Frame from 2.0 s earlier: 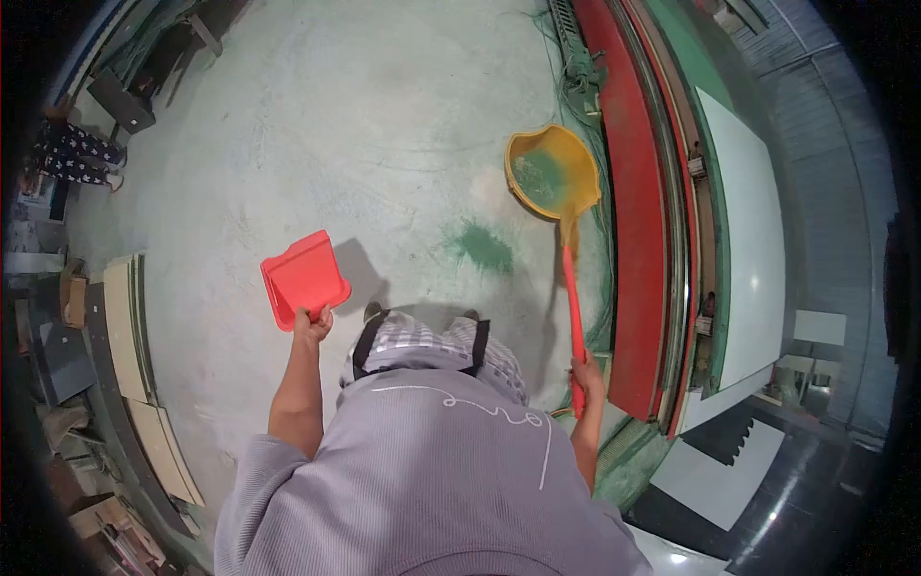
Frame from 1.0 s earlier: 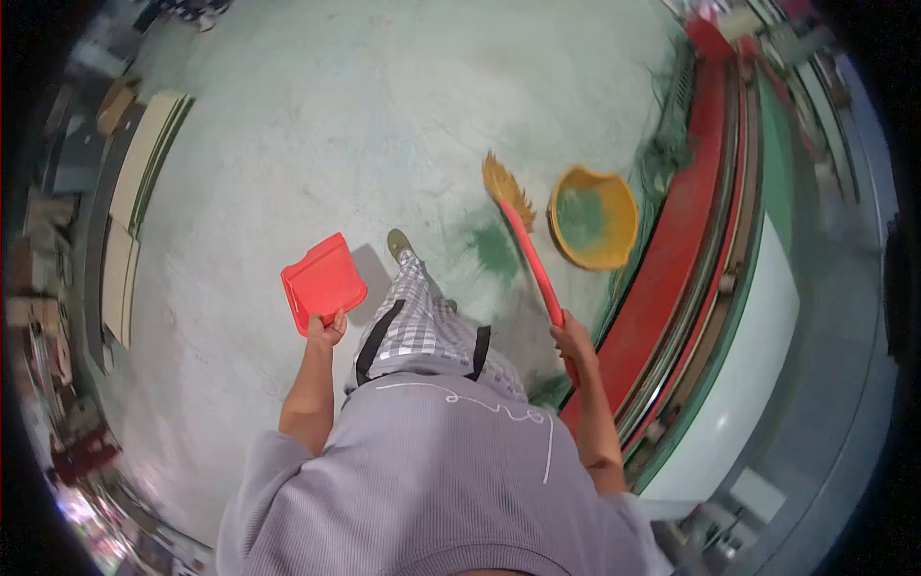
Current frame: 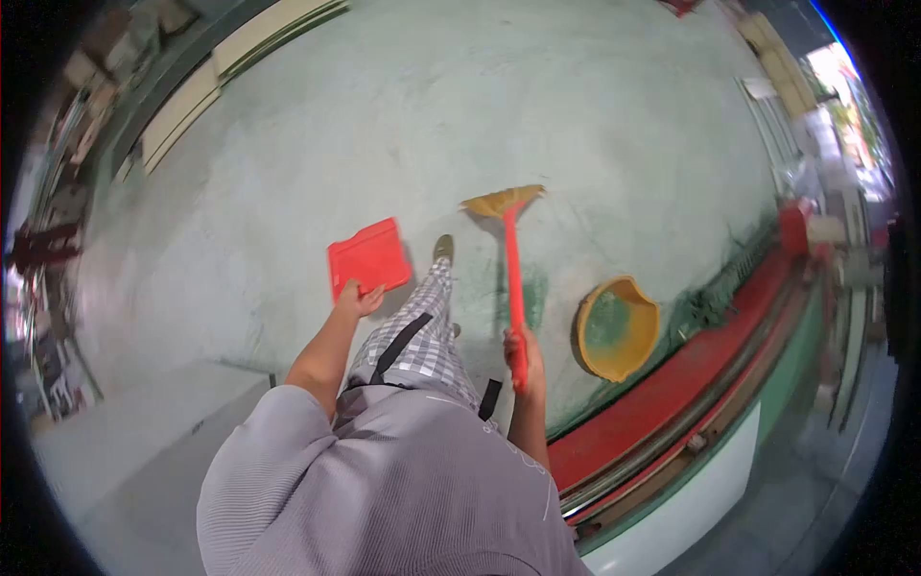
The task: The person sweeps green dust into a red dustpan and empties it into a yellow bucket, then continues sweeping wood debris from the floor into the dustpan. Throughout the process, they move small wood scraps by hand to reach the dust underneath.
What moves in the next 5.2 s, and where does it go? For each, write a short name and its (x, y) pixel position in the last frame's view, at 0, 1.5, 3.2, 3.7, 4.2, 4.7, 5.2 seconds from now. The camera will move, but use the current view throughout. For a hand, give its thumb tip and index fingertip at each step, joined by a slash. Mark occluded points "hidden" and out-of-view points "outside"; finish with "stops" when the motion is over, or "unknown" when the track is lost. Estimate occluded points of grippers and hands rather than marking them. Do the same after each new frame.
red plastic dustpan: (368, 259) (314, 355) (365, 186) (369, 234) (379, 231) (409, 223) (397, 232)
red-handled broom: (515, 278) (439, 299) (488, 173) (506, 190) (527, 260) (550, 187) (515, 237)
left hand: (361, 282)/(372, 283) (320, 381)/(327, 377) (348, 209)/(357, 213) (339, 265)/(352, 269) (357, 264)/(369, 265) (380, 255)/(391, 258) (370, 260)/(378, 266)
right hand: (527, 328)/(517, 330) (473, 329)/(473, 335) (481, 201)/(485, 201) (510, 202)/(508, 207) (533, 293)/(529, 292) (556, 232)/(562, 225) (537, 292)/(542, 280)

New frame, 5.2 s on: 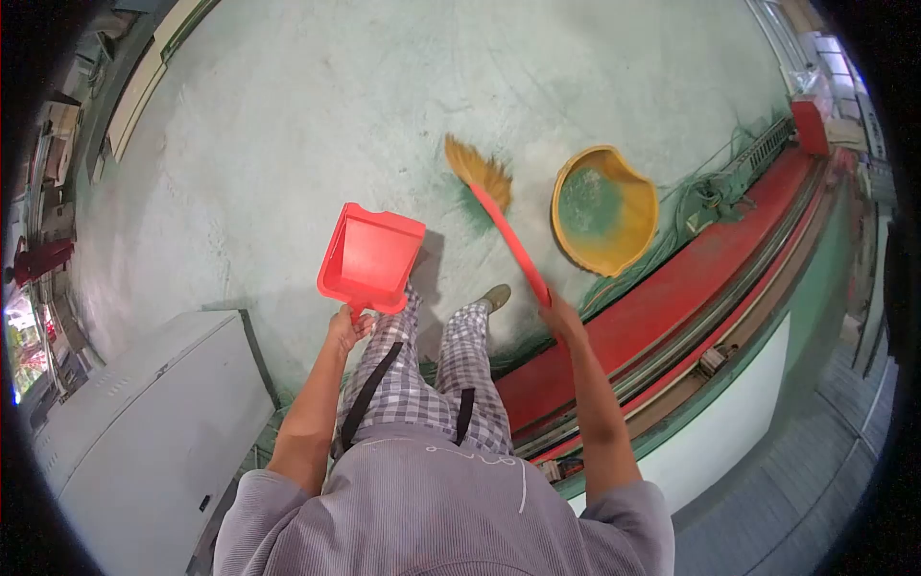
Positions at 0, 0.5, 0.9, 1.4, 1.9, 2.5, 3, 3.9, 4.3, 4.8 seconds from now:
red plastic dustpan: (371, 259) (371, 259) (360, 268) (357, 270) (349, 276) (329, 284) (292, 312) (313, 287) (312, 293) (328, 293)
red-handled broom: (511, 239) (520, 270) (530, 322) (515, 300) (522, 350) (460, 300) (497, 326) (483, 320) (498, 348) (547, 377)
left hand: (349, 304)/(361, 305) (347, 303)/(359, 308) (337, 308)/(350, 316) (330, 312)/(344, 317) (330, 313)/(345, 317) (321, 318)/(336, 319) (295, 348)/(309, 342) (309, 325)/(323, 323) (307, 328)/(320, 322) (321, 334)/(330, 318)
right hand: (544, 308)/(549, 288) (525, 320)/(527, 309) (523, 376)/(525, 364) (513, 319)/(513, 323) (520, 367)/(518, 369) (481, 354)/(481, 349) (528, 376)/(525, 372) (515, 362)/(514, 365) (520, 401)/(520, 387) (575, 400)/(573, 401)

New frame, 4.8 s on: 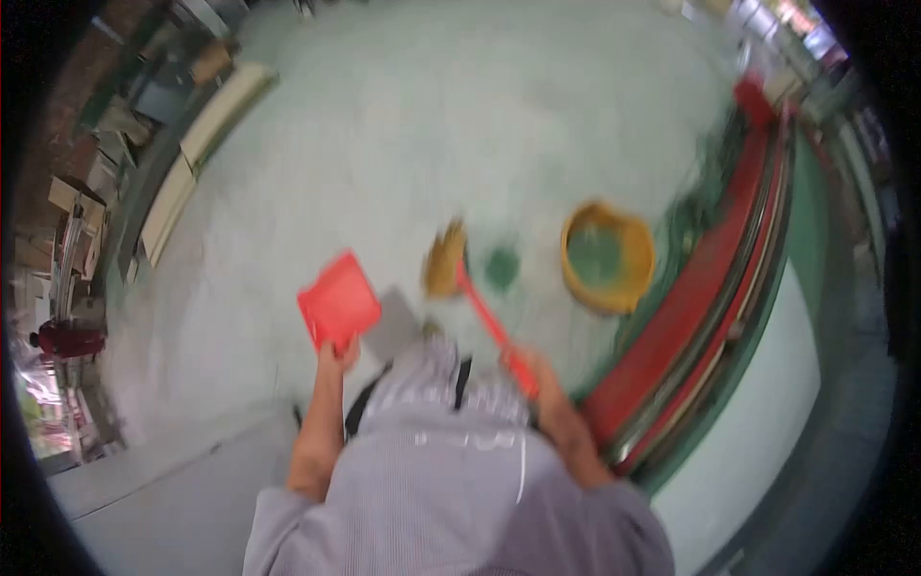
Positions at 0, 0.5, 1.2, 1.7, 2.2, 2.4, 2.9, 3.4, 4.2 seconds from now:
red plastic dustpan: (340, 302) (381, 293) (464, 296) (470, 295) (472, 289) (476, 285) (481, 281) (473, 289) (462, 291)
red-handled broom: (486, 314) (534, 267) (536, 279) (545, 286) (535, 291) (537, 287) (539, 273) (510, 302) (504, 320)
left hand: (333, 333)/(342, 325) (374, 328)/(380, 327) (456, 315)/(460, 317) (459, 311)/(463, 313) (463, 308)/(466, 311) (467, 304)/(470, 306) (476, 299)/(479, 298) (472, 298)/(475, 298) (460, 310)/(462, 311)
right hand: (522, 334)/(522, 339) (563, 368)/(569, 343) (529, 332)/(538, 326) (541, 336)/(551, 329) (535, 339)/(543, 333) (537, 337)/(546, 331) (563, 315)/(565, 298) (563, 340)/(562, 328) (524, 367)/(530, 356)

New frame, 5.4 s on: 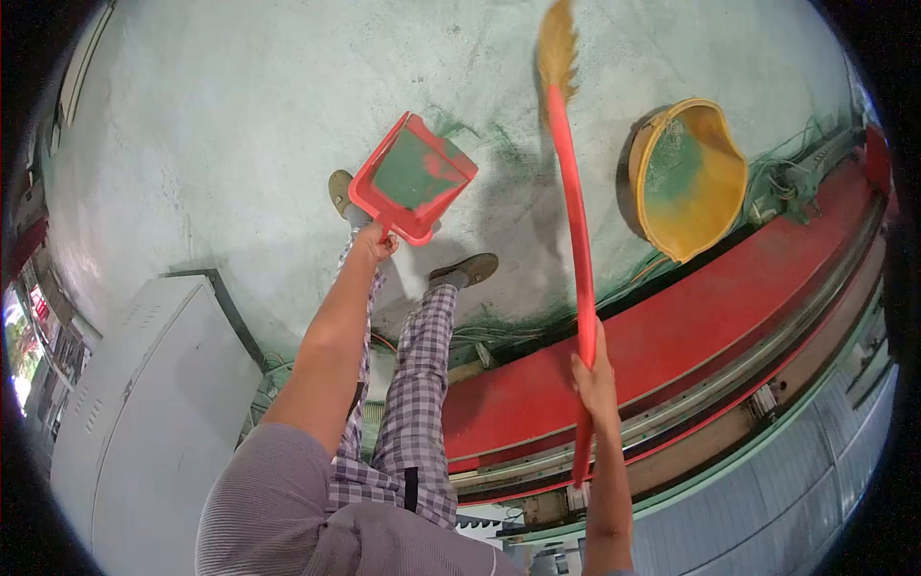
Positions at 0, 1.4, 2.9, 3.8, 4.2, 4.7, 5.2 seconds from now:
red plastic dustpan: (413, 179) (353, 178) (797, 227) (741, 236) (801, 283) (767, 501) (132, 454)
red-handled broom: (580, 238) (387, 283) (606, 487) (622, 464) (724, 482) (775, 520) outside
left hand: (388, 216)/(390, 221) (322, 209)/(326, 211) (761, 234)/(775, 206) (705, 253)/(704, 224) (778, 297)/(752, 289) (786, 488)/(767, 493) (181, 497)/(193, 486)
right hand: (574, 364)/(596, 329) (432, 408)/(445, 371) outside outside outside (667, 572)/(690, 550) outside

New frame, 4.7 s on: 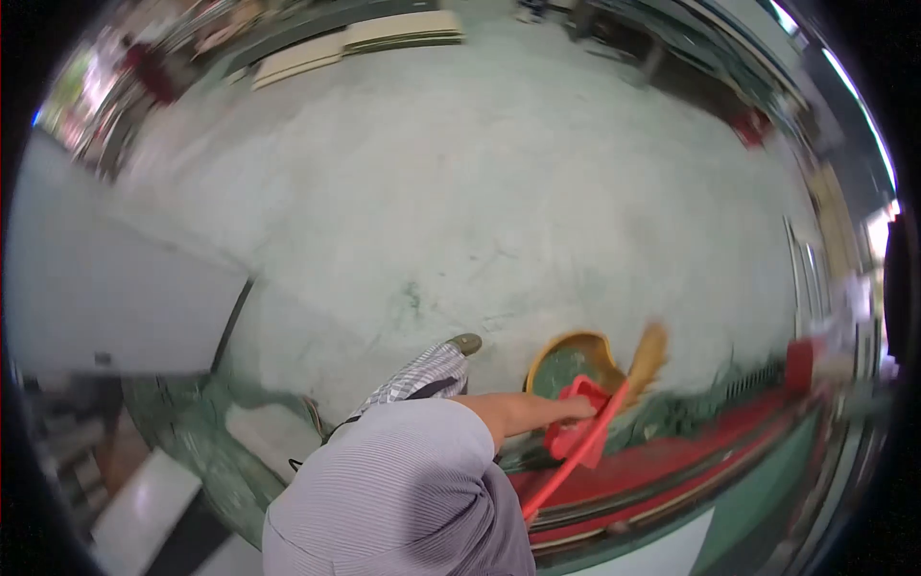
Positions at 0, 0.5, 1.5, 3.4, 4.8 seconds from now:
red plastic dustpan: (578, 418) (316, 268) (219, 259) (135, 205) (88, 248)
red-handled broom: (593, 436) (497, 344) (294, 145) (136, 145) (94, 204)
left hand: (581, 400)/(573, 407) (330, 299)/(338, 304) (223, 261)/(228, 258) (136, 202)/(138, 199) (89, 244)/(90, 243)
right hand: (533, 490)/(547, 486) (493, 329)/(503, 324) (301, 127)/(306, 134) (139, 133)/(141, 131) (94, 191)/(96, 191)

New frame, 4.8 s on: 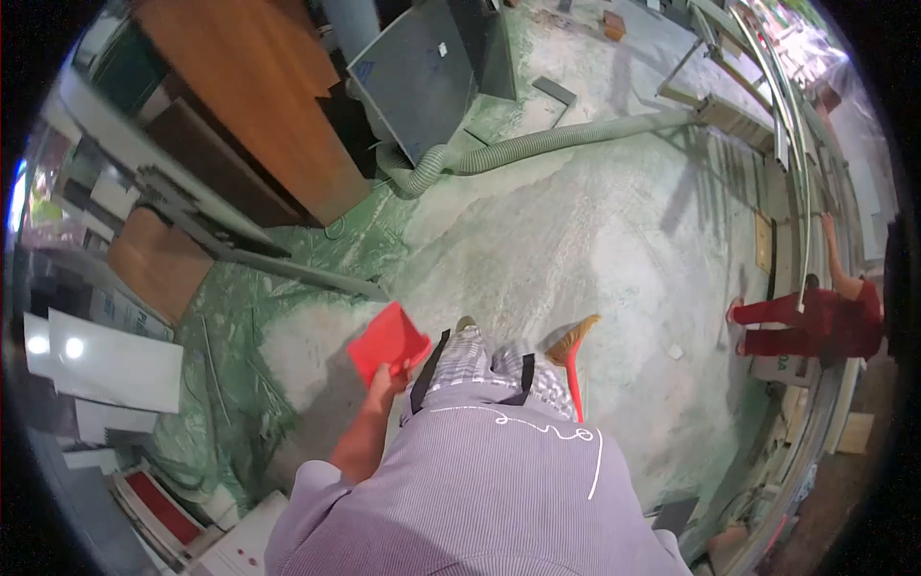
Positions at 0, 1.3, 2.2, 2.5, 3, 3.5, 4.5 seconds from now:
red plastic dustpan: (389, 343) (549, 53) outside outside outside outside outside
red-handled broom: (573, 376) (663, 118) (660, 31) (667, 13) (637, 10) outside outside
left hand: (391, 363)/(400, 361) (548, 64)/(557, 68) (574, 0)/(579, 3) outside outside outside outside
right hand: (601, 431)/(600, 433) (674, 158)/(674, 162) (665, 42)/(666, 45) (669, 19)/(671, 22) (633, 10)/(632, 12) outside outside

